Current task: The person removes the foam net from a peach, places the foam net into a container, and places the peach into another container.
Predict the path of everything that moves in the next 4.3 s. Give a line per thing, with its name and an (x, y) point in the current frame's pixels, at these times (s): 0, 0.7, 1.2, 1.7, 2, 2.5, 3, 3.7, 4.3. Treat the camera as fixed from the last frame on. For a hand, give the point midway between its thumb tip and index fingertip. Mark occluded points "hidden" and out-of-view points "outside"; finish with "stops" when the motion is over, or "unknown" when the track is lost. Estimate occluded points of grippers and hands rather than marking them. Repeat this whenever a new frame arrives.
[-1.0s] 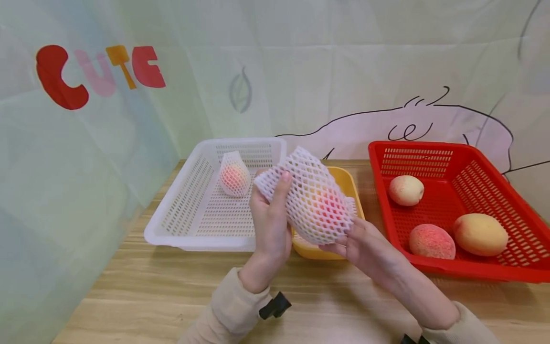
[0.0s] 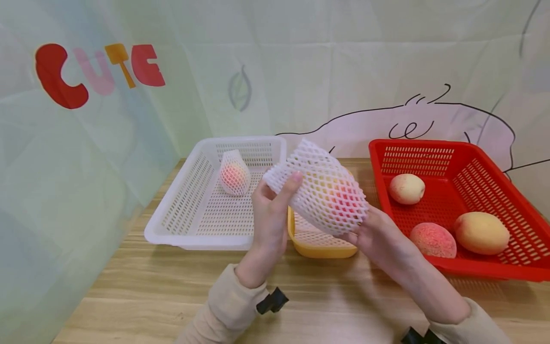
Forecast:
yellow peach with red blush: (335, 202) (342, 196) (353, 191) (381, 174) (398, 167) (421, 168) (433, 179) (438, 196) (439, 203)
white foam net: (316, 188) (311, 181) (308, 175) (315, 168) (315, 161) (329, 164) (333, 173) (331, 178) (329, 184)
left hand: (286, 171) (278, 168) (273, 166) (273, 165) (278, 166) (288, 163) (295, 166) (294, 171) (300, 179)
right hand: (336, 202) (338, 194) (348, 187) (375, 171) (393, 166) (416, 170) (427, 180) (428, 194) (426, 204)

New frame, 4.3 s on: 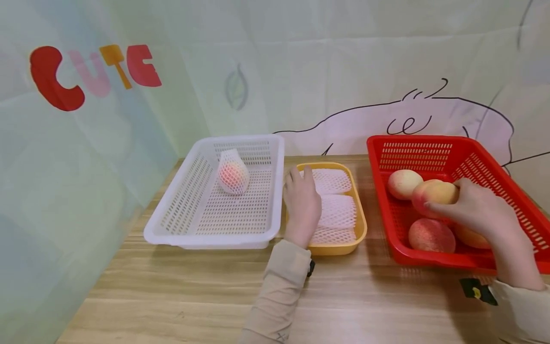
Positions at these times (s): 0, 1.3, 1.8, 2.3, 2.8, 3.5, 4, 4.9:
left hand: (298, 178) (309, 177) (309, 177) (310, 175) (314, 171) (317, 177) (315, 188) (286, 170)
right hand: (423, 200) (425, 212) (431, 208) (438, 199) (430, 193) (413, 194) (397, 199) (371, 208)

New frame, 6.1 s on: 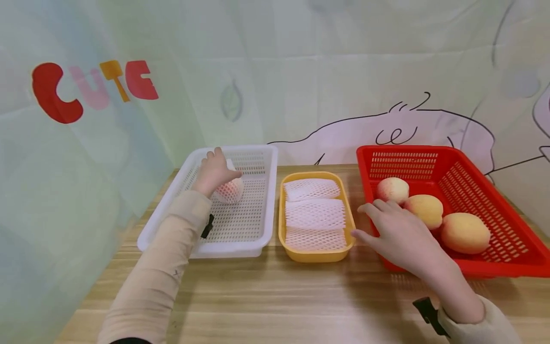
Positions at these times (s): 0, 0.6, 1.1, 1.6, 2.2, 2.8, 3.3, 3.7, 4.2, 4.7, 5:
pale peach with pink blush: (229, 188) (229, 188) (230, 188) (230, 188) (230, 189) (231, 188) (237, 183) (249, 176) (265, 171) (281, 175) (296, 187)
white foam net: (229, 183) (228, 180) (231, 181) (231, 181) (230, 182) (232, 183) (241, 175) (253, 169) (267, 163) (282, 166) (297, 177)
left hand: (221, 161) (213, 171) (218, 173) (223, 179) (221, 177) (231, 181) (234, 168) (244, 164) (258, 165) (275, 166) (292, 175)
right hand: (344, 224) (335, 232) (334, 234) (335, 234) (334, 233) (335, 233) (335, 234) (335, 234) (334, 234) (332, 225) (329, 221)

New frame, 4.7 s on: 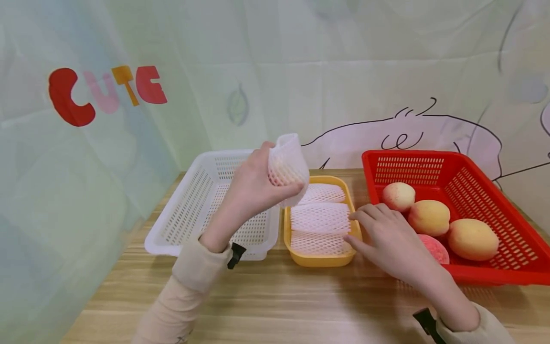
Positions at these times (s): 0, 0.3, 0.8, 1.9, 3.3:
pale peach with pink blush: (288, 178) (303, 189) (311, 199) (320, 206) (329, 211)
white foam net: (288, 169) (303, 180) (309, 190) (314, 195) (316, 201)
left hand: (280, 169) (297, 178) (306, 189) (307, 190) (301, 187)
right hand: (336, 228) (334, 224) (323, 227) (315, 218) (327, 208)

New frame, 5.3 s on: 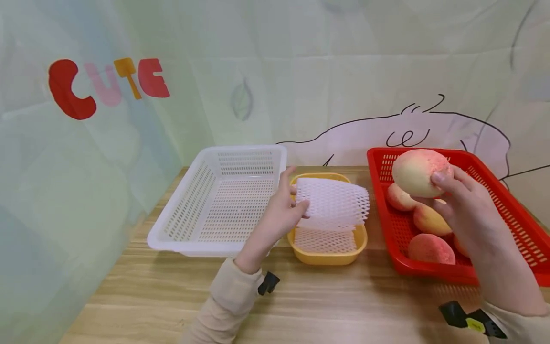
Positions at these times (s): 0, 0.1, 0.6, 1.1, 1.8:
pale peach with pink blush: hidden (421, 176) (409, 205) (407, 222) (409, 223)
white foam net: (332, 203) (332, 211) (338, 233) (333, 231) (333, 230)
left hand: (293, 184) (296, 189) (309, 223) (316, 231) (313, 233)

